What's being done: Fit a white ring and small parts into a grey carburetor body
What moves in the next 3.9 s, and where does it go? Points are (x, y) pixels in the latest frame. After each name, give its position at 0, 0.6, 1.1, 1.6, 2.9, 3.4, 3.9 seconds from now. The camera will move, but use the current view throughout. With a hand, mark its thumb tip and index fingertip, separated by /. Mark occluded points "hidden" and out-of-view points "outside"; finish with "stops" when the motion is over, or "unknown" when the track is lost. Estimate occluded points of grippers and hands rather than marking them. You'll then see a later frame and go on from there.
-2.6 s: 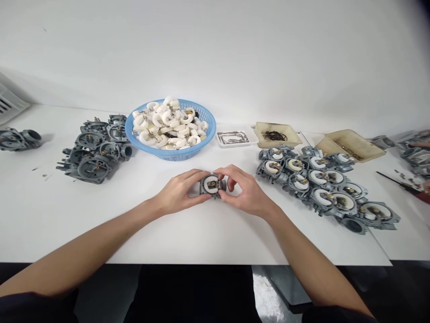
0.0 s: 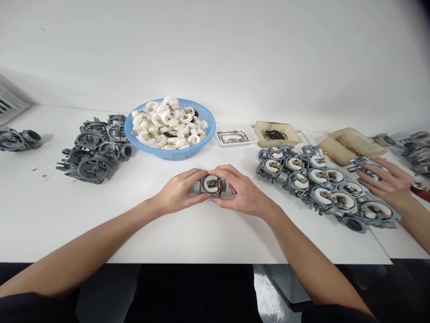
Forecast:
grey carburetor body with white ring: (212, 184) (212, 181) (213, 181) (239, 175) (362, 162) (387, 183) (379, 182)
right hand: (216, 198)/(208, 174) (216, 193)/(209, 173) (213, 195)/(208, 170) (238, 185)/(232, 164) (343, 162)/(357, 154) (366, 183)/(377, 173) unknown

